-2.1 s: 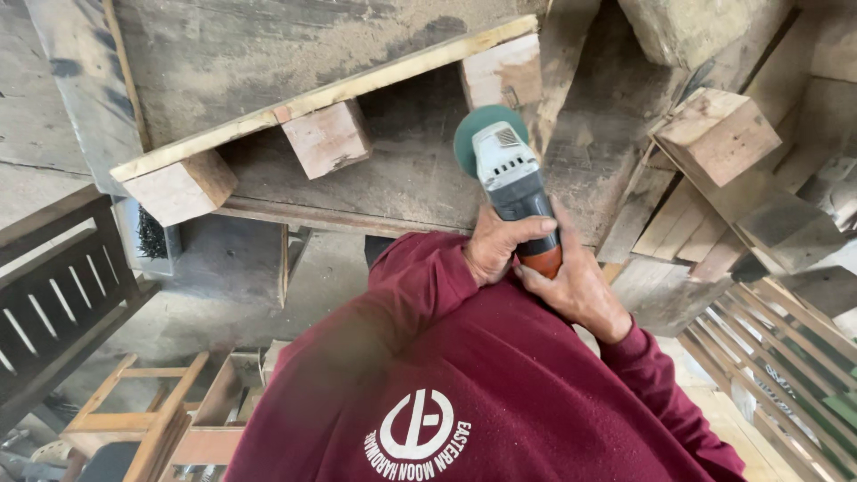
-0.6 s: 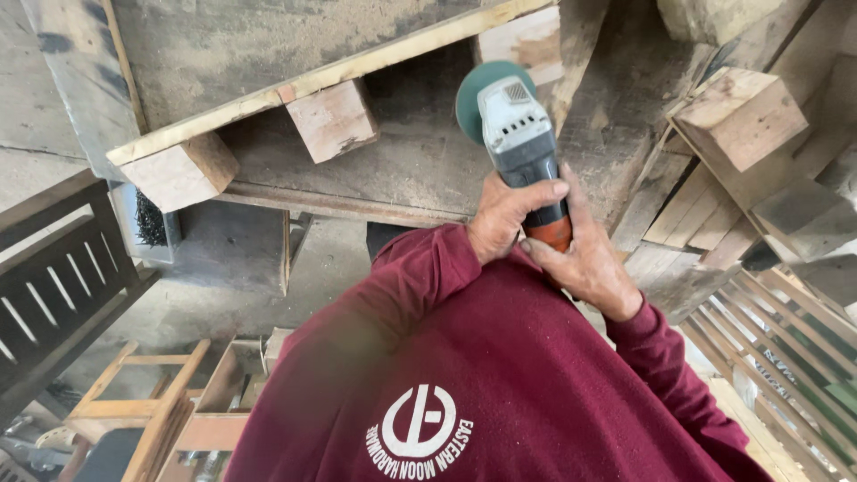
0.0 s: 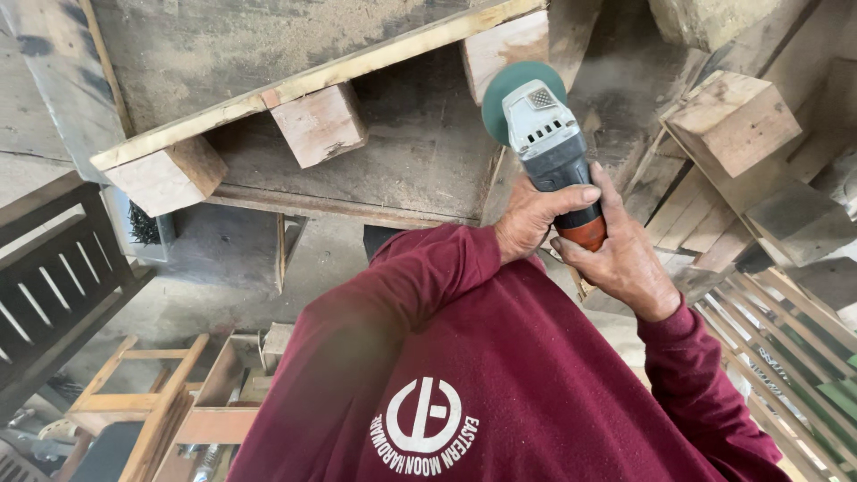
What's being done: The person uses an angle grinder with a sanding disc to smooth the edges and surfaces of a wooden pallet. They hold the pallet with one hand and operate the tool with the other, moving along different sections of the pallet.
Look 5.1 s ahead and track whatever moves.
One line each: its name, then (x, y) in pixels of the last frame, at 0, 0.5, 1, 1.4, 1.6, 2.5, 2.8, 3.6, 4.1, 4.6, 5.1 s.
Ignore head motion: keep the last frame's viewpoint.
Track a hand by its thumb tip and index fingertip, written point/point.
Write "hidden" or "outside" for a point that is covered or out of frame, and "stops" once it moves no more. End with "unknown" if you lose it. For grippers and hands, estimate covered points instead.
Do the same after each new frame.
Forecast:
angle grinder with green sanding disc: (552, 158) (582, 153) (553, 160) (543, 172) (535, 180) (546, 155) (540, 181) (575, 136) (510, 197) (413, 205) (397, 212)
left hand: (589, 193)/(587, 173) (618, 194)/(613, 172) (591, 192)/(587, 173) (576, 210)/(573, 189) (574, 217)/(569, 195) (581, 191)/(574, 175) (576, 216)/(569, 199) (609, 176)/(596, 145) (541, 238)/(537, 216) (442, 240)/(441, 225) (434, 256)/(428, 225)
right hand: (558, 245)/(602, 163) (570, 248)/(627, 165) (549, 248)/(598, 170) (534, 256)/(582, 183) (532, 268)/(575, 191) (538, 247)/(589, 167) (536, 266)/(582, 191) (556, 230)/(614, 156) (498, 286)/(545, 213) (420, 293)/(453, 213) (405, 297)/(439, 209)

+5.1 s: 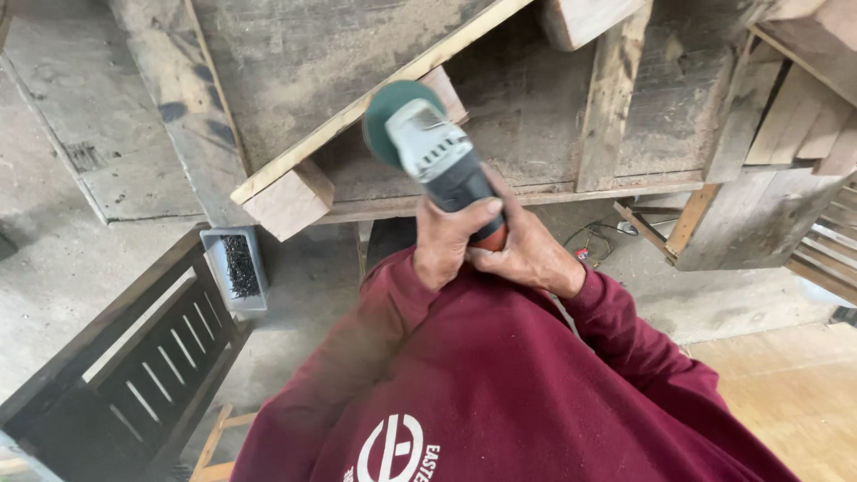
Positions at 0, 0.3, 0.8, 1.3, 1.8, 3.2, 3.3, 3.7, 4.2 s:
angle grinder with green sanding disc: (449, 171) (541, 148) (618, 105) (711, 22) outside outside outside outside outside
wooden pallet plank with three blocks: (408, 76) (408, 76) (408, 76) (408, 76) outside outside outside outside outside
left hand: (492, 204)/(480, 179) (578, 187)/(570, 155) (658, 142)/(646, 119) (735, 77)/(701, 32) (491, 70)/outside (523, 45)/outside (522, 38)/outside outside outside
right hand: (471, 255)/(488, 163) (529, 221)/(570, 137) (614, 179)/(651, 96) (651, 97)/(690, 48) (604, 23)/outside outside outside outside outside

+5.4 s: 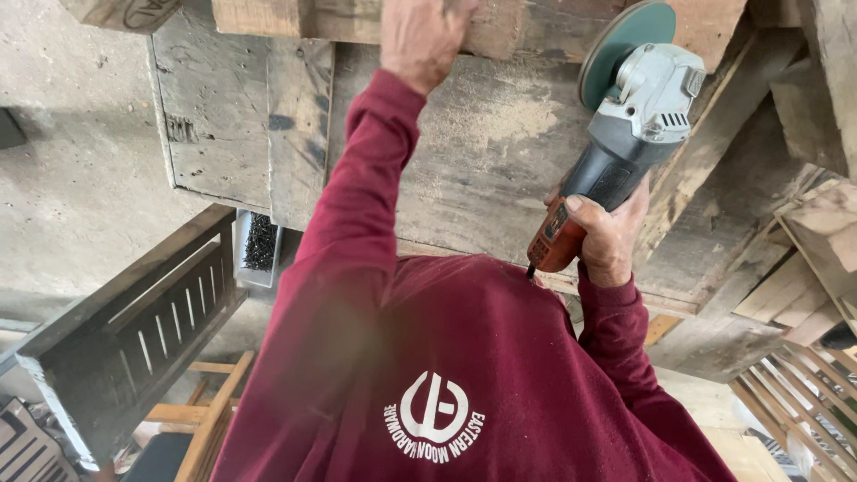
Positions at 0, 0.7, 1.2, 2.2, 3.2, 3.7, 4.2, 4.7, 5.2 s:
angle grinder with green sanding disc: (621, 145) (614, 149) (597, 153) (682, 211) (821, 274) (607, 245) (584, 236) (436, 254) (369, 229)
wooden pallet plank with three blocks: (475, 21) (470, 79) (483, 98) (457, 112) (467, 87) (446, 109) stops
left hand: outside (470, 130)/(472, 14) (469, 150)/(484, 75) (486, 188)/(464, 89) (693, 129)/(695, 57) (622, 284)/(614, 257) (606, 286)/(603, 255) (449, 351)/(417, 307) (410, 309)/(358, 282)
right hand: (574, 197)/(608, 151) (570, 198)/(604, 149) (554, 201)/(591, 143) (628, 247)/(667, 214) (761, 307)/(783, 265) (596, 307)/(624, 237) (556, 293)/(597, 240) (430, 292)/(437, 261) (381, 253)/(382, 243)

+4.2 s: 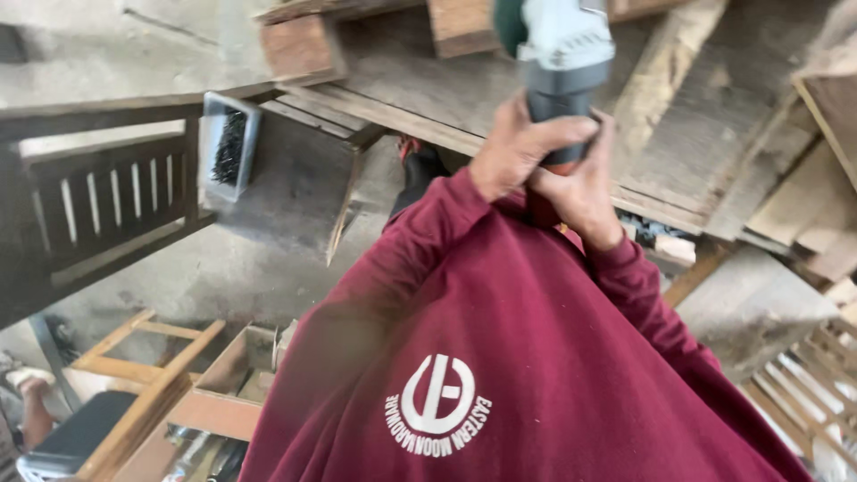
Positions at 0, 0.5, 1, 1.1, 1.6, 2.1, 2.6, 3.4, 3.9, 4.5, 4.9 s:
angle grinder with green sanding disc: (562, 83) (391, 69) (318, 34) (309, 23) outside (239, 76) (207, 76) (322, 53) (431, 51) (401, 33) (265, 63)
left hand: (582, 129)/(582, 104) (400, 221)/(364, 138) (359, 162)/(296, 88) (360, 145)/(292, 73) (348, 130)/(301, 78) (247, 92)/(266, 77) (211, 88)/(241, 77) (332, 65)/(353, 54) (445, 68)/(461, 57) (414, 56)/(434, 50) (275, 69)/(292, 58)
right hand: (529, 168)/(579, 112) (384, 138)/(396, 105) (333, 85)/(338, 81) (317, 72)/(318, 63) (285, 53)/(299, 27) (251, 155)/(271, 109) (218, 151)/(252, 91) (323, 125)/(366, 83) (420, 129)/(467, 89) (387, 114)/(431, 72) (271, 133)/(314, 75)

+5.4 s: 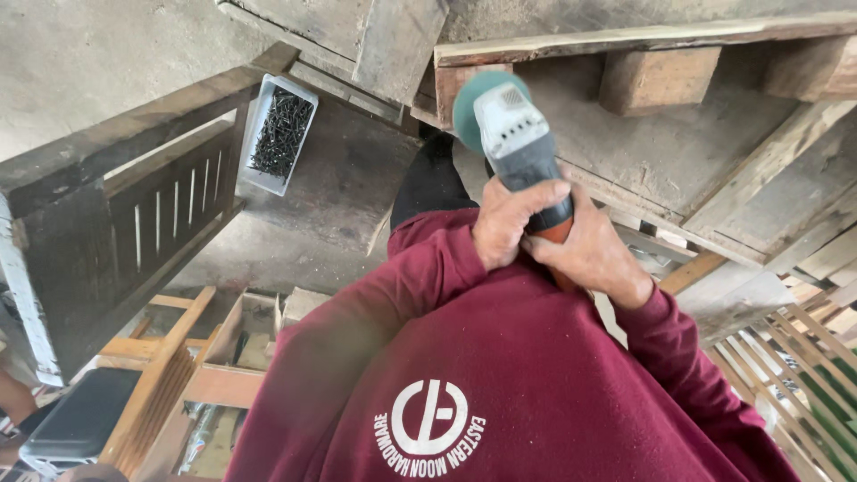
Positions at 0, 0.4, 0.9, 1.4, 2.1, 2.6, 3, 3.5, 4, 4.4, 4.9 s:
angle grinder with green sanding disc: (524, 161) (536, 164) (505, 166) (499, 139) (565, 130) (667, 123) (724, 128) (543, 169) (532, 169) (531, 181) (501, 196)
left hand: (559, 184)/(561, 168) (574, 191)/(572, 171) (539, 186)/(540, 165) (532, 175)/(534, 152) (600, 164)/(600, 138) (704, 162)/(700, 140) (751, 164)/(742, 151) (579, 195)/(576, 179) (567, 214)/(563, 203) (565, 219)/(561, 204) (536, 213)/(533, 190)
right hand: (528, 240)/(565, 168) (536, 242)/(569, 181) (513, 245)/(544, 164) (510, 226)/(540, 162) (561, 208)/(603, 150) (656, 207)/(696, 166) (676, 205)/(715, 168) (545, 241)/(578, 197) (533, 257)/(563, 213) (532, 263)/(563, 215) (510, 264)/(533, 204)

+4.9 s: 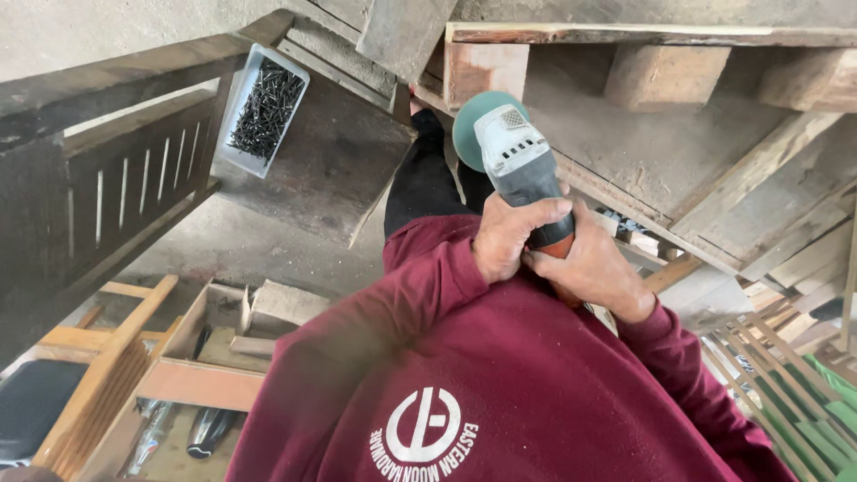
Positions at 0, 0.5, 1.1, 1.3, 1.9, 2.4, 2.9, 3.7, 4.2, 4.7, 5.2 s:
angle grinder with green sanding disc: (524, 175) (495, 119) (494, 137) (490, 148) (508, 135) (508, 172) (480, 154) (493, 179) (559, 178) (510, 169) (571, 174)
left hand: (563, 193)/(559, 171) (538, 166)/(536, 151) (528, 161)/(526, 141) (526, 166)/(525, 148) (543, 176)/(539, 162) (546, 182)/(544, 164) (520, 191)/(520, 171) (527, 199)/(526, 173) (592, 212)/(589, 184) (546, 198)/(543, 169) (605, 210)/(603, 189)
right hand: (528, 248)/(553, 187) (510, 219)/(529, 158) (511, 221)/(535, 160) (504, 226)/(524, 164) (517, 228)/(539, 172) (515, 239)/(544, 179) (499, 239)/(522, 168) (511, 251)/(539, 177) (554, 248)/(594, 187) (526, 242)/(551, 172) (563, 247)/(599, 189)

